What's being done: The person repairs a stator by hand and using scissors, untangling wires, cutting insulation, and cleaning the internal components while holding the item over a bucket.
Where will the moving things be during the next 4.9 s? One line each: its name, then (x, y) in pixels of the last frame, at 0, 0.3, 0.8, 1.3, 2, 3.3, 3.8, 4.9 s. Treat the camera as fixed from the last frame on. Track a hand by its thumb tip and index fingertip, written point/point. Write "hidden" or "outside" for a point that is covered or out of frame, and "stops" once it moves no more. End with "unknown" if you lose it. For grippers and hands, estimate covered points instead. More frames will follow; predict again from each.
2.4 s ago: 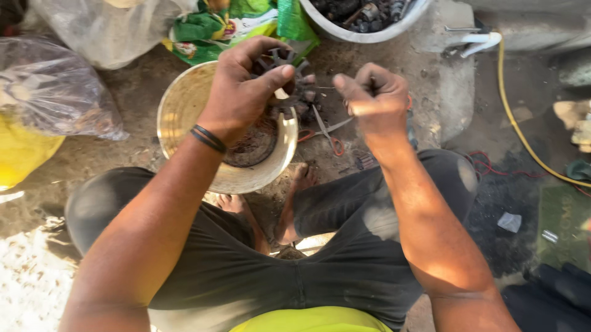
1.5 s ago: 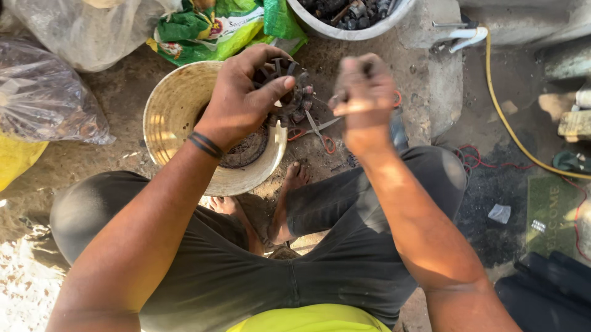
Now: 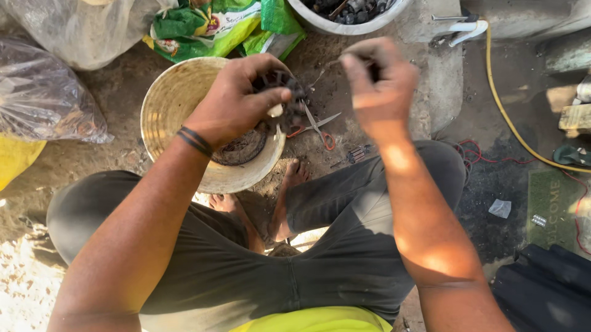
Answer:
spoked metal stator: (276, 98) (264, 83) (267, 76) (276, 86) (277, 88) (271, 97) (278, 100) (284, 97)
thin copper wire: (331, 65) (329, 63) (310, 90) (324, 75) hidden (301, 83) (327, 67) (328, 81)
left hand: (287, 90)/(285, 79) (275, 75)/(267, 61) (282, 72)/(274, 57) (283, 82)/(278, 64) (287, 81)/(284, 64) (280, 94)/(283, 74) (294, 93)/(292, 84) (298, 102)/(295, 87)
right hand: (353, 54)/(356, 55) (351, 70)/(354, 47) (310, 89)/(313, 89) (337, 73)/(342, 79) (318, 104)/(306, 57) (321, 95)/(306, 90) (351, 47)/(346, 36) (335, 53)/(327, 51)

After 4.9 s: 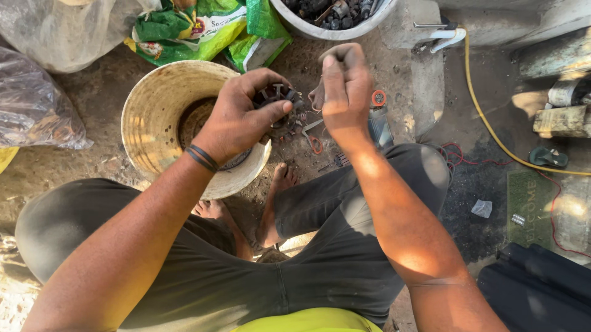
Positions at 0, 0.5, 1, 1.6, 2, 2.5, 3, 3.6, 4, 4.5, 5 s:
spoked metal stator: (275, 103) (288, 113) (294, 119) (273, 98) (268, 100) (260, 91) (254, 91) (231, 66) (262, 93) (267, 96) (256, 86)
thin copper wire: (319, 87) (318, 95) (317, 104) (307, 109) (307, 123) (308, 94) (310, 82) (317, 74) hidden hidden hidden
left hand: (290, 107)/(287, 93) (299, 120)/(301, 97) (307, 127)/(307, 104) (284, 90)/(278, 77) (285, 93)/(277, 53) (268, 78)/(259, 68) (262, 69)/(253, 58) (234, 45)/(227, 35) (271, 78)/(265, 62) (271, 79)/(271, 63) (259, 69)/(257, 54)
right hand: (325, 59)/(318, 57) (312, 64)/(316, 49) (317, 66)/(313, 75) (304, 89)/(285, 80) (302, 112)/(298, 115) (308, 96)/(308, 96) (331, 83)/(323, 83) (348, 80)/(336, 81) (323, 87)/(308, 49) (267, 119)/(266, 87) (293, 102)/(296, 99)

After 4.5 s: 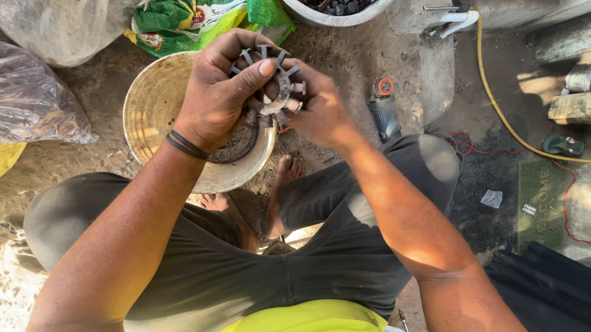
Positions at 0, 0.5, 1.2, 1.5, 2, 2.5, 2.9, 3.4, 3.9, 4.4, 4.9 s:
spoked metal stator: (268, 85) (256, 74) (265, 82) (261, 82) (252, 76) (241, 67) (227, 66) (254, 78) (253, 77) (249, 75) (234, 61)
thin copper wire: hidden hidden (332, 67) (326, 70) (316, 75) (307, 80) (299, 65) (288, 44) (300, 76) (316, 74) (318, 54)
left hand: (272, 67)/(272, 50) (258, 56)/(257, 40) (274, 69)/(267, 54) (274, 68)/(263, 52) (261, 60)/(254, 49) (253, 47)/(240, 45) (237, 40)/(226, 33) (259, 56)/(257, 45) (263, 58)/(256, 46) (253, 52)/(247, 38) (240, 39)/(229, 32)
right hand: (269, 109)/(267, 76) (296, 91)/(299, 88) (305, 58)/(309, 66) (295, 85)/(297, 91) (308, 84)/(312, 90) (319, 84)/(324, 90) (332, 71)/(337, 81) (313, 80)/(302, 29) (300, 79)/(310, 95) (317, 70)/(324, 91) (350, 53)/(358, 79)

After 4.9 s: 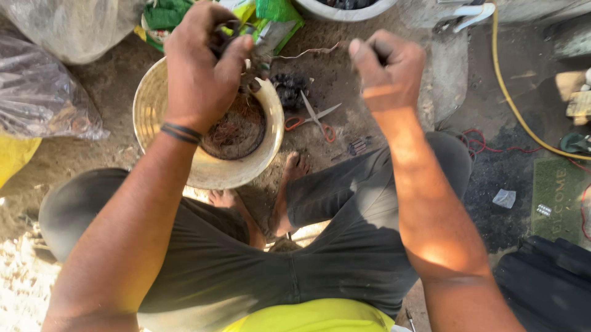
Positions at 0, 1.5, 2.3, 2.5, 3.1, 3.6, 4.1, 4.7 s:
spoked metal stator: (240, 57) (265, 69) (252, 58) (263, 66) (257, 67) (249, 61) (256, 69) (254, 66)
thin copper wire: (323, 50) hidden (340, 75) (349, 79) (332, 77) (333, 60) (319, 50) (303, 65)
left hand: (246, 35)/(235, 28) (270, 48)/(267, 39) (254, 39)/(249, 37) (262, 42)/(258, 37) (261, 44)/(257, 34) (249, 40)/(247, 34) (259, 44)/(253, 34) (260, 38)/(251, 31)
right hand: (356, 48)/(364, 74) (308, 58)/(309, 58) (335, 39)/(335, 46) (351, 27)/(351, 36) (295, 80)/(296, 72) (318, 54)/(321, 62) (332, 47)/(334, 39) (294, 77)/(306, 90)

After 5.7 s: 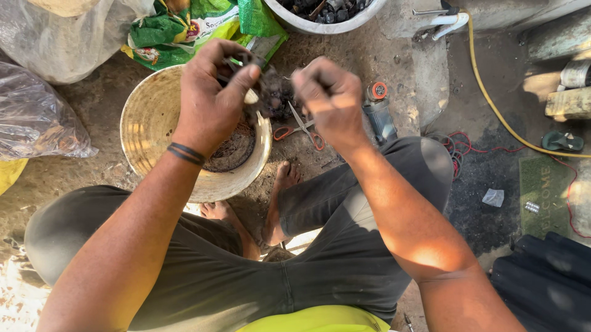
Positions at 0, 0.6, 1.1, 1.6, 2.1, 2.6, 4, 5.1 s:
spoked metal stator: (246, 81) (239, 74) (247, 82) (234, 72) (257, 93) (263, 97) (255, 91) (254, 93)
thin copper wire: (295, 77) (308, 67) (314, 73) (306, 66) (321, 83) (308, 102) (311, 65) (299, 95)
left hand: (257, 67)/(247, 59) (237, 50)/(236, 46) (246, 60)/(244, 53) (232, 51)/(231, 47) (263, 70)/(261, 61) (273, 79)/(266, 66) (254, 68)/(252, 61) (266, 78)/(254, 66)
right hand: (297, 77)/(305, 98) (305, 75)/(310, 92) (301, 84)/(320, 88) (298, 84)/(320, 88) (340, 47)/(331, 82) (300, 66)/(293, 66) (321, 64)/(328, 73) (296, 98)/(297, 96)

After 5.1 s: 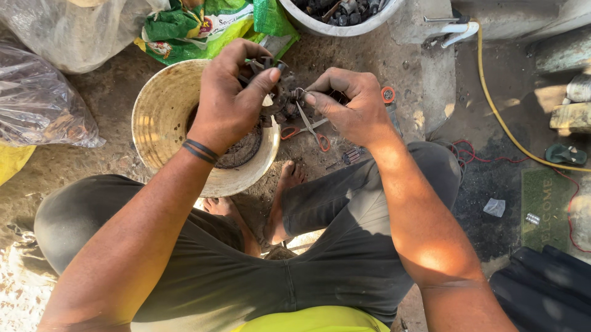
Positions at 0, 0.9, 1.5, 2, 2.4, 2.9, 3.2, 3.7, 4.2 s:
thin copper wire: (312, 92) (313, 75) (323, 92) (317, 99) (359, 80) (336, 99) (313, 89) (312, 82) (336, 83)
left hand: (280, 74)/(269, 61) (266, 58)/(260, 50) (264, 58)/(257, 51) (265, 54)/(263, 45) (279, 78)/(270, 61) (274, 69)/(264, 62) (278, 76)/(271, 61) (276, 72)/(267, 59) (266, 64)/(253, 52)
right hand: (309, 95)/(310, 94) (321, 83)/(325, 88) (327, 87)/(326, 54) (288, 104)/(287, 99) (360, 47)/(352, 50) (322, 76)/(327, 78) (314, 88)/(311, 84) (317, 81)/(331, 93) (328, 69)/(340, 86)

